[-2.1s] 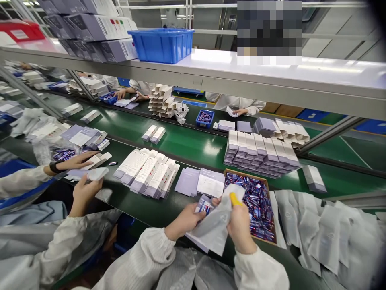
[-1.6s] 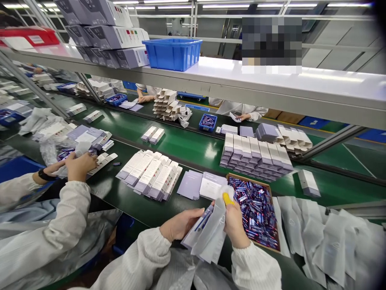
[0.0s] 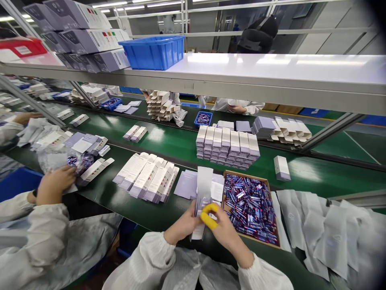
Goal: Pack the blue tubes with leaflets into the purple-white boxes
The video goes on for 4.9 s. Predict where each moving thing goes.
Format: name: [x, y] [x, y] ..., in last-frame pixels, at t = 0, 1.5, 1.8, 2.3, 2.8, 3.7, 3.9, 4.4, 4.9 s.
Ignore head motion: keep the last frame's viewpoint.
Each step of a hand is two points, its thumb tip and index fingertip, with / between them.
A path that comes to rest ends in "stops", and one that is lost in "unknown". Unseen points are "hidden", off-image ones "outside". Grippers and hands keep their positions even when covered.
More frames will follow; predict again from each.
folded leaflets with blue tubes: [198, 223] [209, 179] [210, 183] [216, 192] hidden hidden hidden hidden hidden
white wrapped item: [204, 187] [230, 161] [234, 163] [231, 178] [204, 201] hidden hidden hidden hidden
purple-white box: hidden [172, 195] [177, 198] [199, 204] [203, 225] [200, 231] [199, 230] [201, 216] [207, 200]
left hand: [209, 218]/[207, 202] [176, 206]/[176, 191] [184, 209]/[183, 193] [197, 216]/[196, 200] [211, 223]/[206, 205] [206, 227]/[203, 212] [208, 229]/[202, 211] [211, 226]/[205, 202] [215, 220]/[207, 195]
right hand: [204, 213]/[207, 210] [215, 178]/[221, 176] [210, 185]/[217, 186] [222, 187]/[228, 182] [206, 207]/[205, 207] [211, 205]/[207, 200] [204, 210]/[202, 202] [204, 211]/[202, 203] [209, 211]/[203, 199]

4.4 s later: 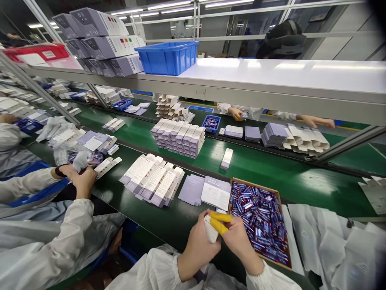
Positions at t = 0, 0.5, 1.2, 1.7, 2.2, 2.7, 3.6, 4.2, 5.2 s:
purple-white box: [210, 232] [213, 225] [242, 161] [166, 141] stops
purple leaflet: [192, 189] [192, 189] [192, 189] [194, 187] [192, 208] [192, 203] [191, 227] [190, 224] [197, 222]
white leaflet with purple band: [216, 193] [216, 193] [216, 193] [216, 193] [214, 193] [198, 213] [195, 227] [193, 224] [202, 220]
small blue-white card: hidden hidden [218, 219] [218, 219] [218, 219] [218, 219] [218, 219] [218, 221] [197, 217]
left hand: [217, 239]/[211, 212] [220, 232]/[213, 204] [191, 188]/[185, 180] [187, 187]/[187, 186] [188, 200]/[190, 200] [190, 204]/[191, 203] [187, 215]/[192, 212] [189, 215]/[191, 212] [200, 212]/[201, 211]
right hand: [209, 222]/[207, 213] [215, 222]/[209, 208] [243, 162]/[245, 160] [216, 203]/[213, 201] [222, 203]/[215, 198] [205, 228]/[202, 224] [219, 229]/[215, 230] [221, 228]/[218, 231] [229, 218]/[226, 215]

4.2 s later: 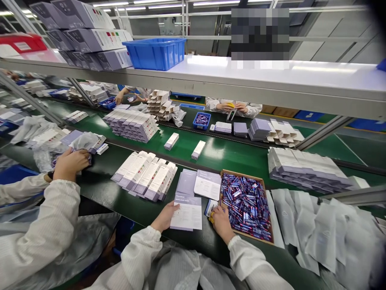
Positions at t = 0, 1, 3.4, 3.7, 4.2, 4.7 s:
purple leaflet: [184, 213] [191, 210] [213, 216] [205, 220] [189, 227] hidden
white leaflet with purple band: [188, 213] [195, 209] [217, 215] [213, 223] [202, 239] hidden
small blue-white card: [210, 209] [191, 204] [212, 207] [208, 205] hidden hidden
pair of blue tubes: hidden hidden [210, 206] [210, 207] [191, 217] hidden
white wrapped item: hidden hidden [268, 210] [221, 212] [204, 214] hidden
left hand: [183, 204]/[185, 203] [193, 201]/[194, 200] [214, 204]/[215, 205] [213, 208]/[214, 207] [198, 209]/[204, 217] unknown
right hand: [214, 216]/[211, 219] [220, 205]/[217, 203] [260, 202]/[256, 196] [220, 195]/[224, 191] [210, 194]/[210, 192] unknown

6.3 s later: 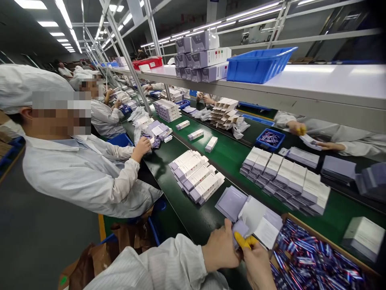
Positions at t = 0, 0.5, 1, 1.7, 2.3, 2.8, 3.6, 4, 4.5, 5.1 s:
purple leaflet: [240, 231] [256, 241] [257, 231] [258, 215] hidden hidden hidden hidden hidden hidden
white wrapped item: [252, 215] [288, 228] [286, 217] [284, 200] [270, 217] [252, 230] hidden hidden hidden hidden
purple-white box: [209, 188] [212, 185] [230, 204] [238, 221] [251, 237] [250, 247] [241, 245] [240, 245] [248, 236] [235, 218]
left hand: [242, 256]/[234, 228] [211, 189]/[205, 181] [221, 213]/[218, 198] [236, 233]/[232, 218] [241, 246]/[238, 234] [254, 260]/[250, 235] [241, 250]/[238, 231] [244, 255]/[236, 223] [246, 259]/[248, 228] [240, 210]/[225, 194]
right hand: [240, 243]/[241, 241] [265, 243]/[277, 247] unknown

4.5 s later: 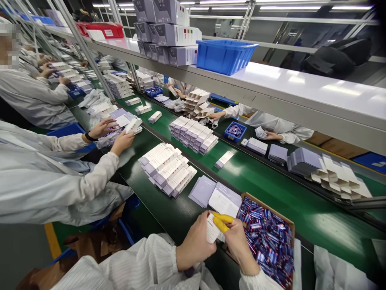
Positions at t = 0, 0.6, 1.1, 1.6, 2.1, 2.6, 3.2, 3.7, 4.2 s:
purple-white box: [211, 230] [201, 206] [239, 157] [204, 149] stops
purple leaflet: [202, 191] [202, 191] [202, 191] [208, 189] [203, 202] [200, 197] [196, 214] [205, 233] [210, 235]
white leaflet with purple band: [226, 201] [226, 201] [226, 201] [226, 201] [222, 199] [199, 205] [198, 220] [212, 233] [217, 235]
small blue-white card: hidden [222, 228] [222, 228] [222, 228] [222, 228] [222, 228] [222, 229] [216, 223] [218, 225]
left hand: [212, 242]/[214, 214] [207, 200]/[196, 186] [207, 190]/[199, 179] [204, 186]/[203, 185] [198, 194]/[204, 201] [195, 198]/[197, 198] [194, 209]/[196, 208] [212, 219]/[214, 218] [219, 224]/[220, 223]
right hand: [213, 223]/[211, 215] [200, 230]/[203, 213] [245, 169]/[247, 168] [223, 216]/[220, 215] [226, 217]/[218, 210] [223, 234]/[222, 229] [220, 238]/[215, 240] [215, 235]/[208, 229] [214, 232]/[207, 230]

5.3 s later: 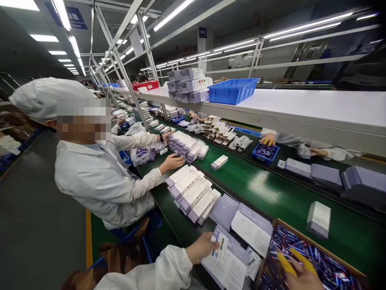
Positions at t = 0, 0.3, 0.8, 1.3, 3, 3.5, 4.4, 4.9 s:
purple leaflet: [223, 256] [230, 263] [237, 269] [229, 260] [261, 276] [240, 261] [241, 274] [242, 273]
white leaflet with purple band: [228, 261] [234, 266] [240, 271] [237, 264] [268, 275] [247, 266] outside [254, 285]
small blue-white card: [220, 244] [229, 246] [238, 249] [227, 241] [266, 271] [237, 242] hidden hidden
pair of blue tubes: hidden [232, 257] [240, 258] [227, 243] [270, 275] [239, 243] hidden hidden
white wrapped item: hidden hidden hidden hidden hidden outside [262, 257] [252, 242]
left hand: [226, 244]/[224, 245] [236, 250]/[235, 248] [243, 256]/[243, 256] [231, 248]/[231, 243] [270, 289]/[269, 285] [246, 249]/[244, 256] [259, 285]/[264, 281] [260, 273]/[261, 258]
right hand: [271, 254]/[272, 249] [237, 253]/[236, 243] [247, 256]/[247, 252] unknown

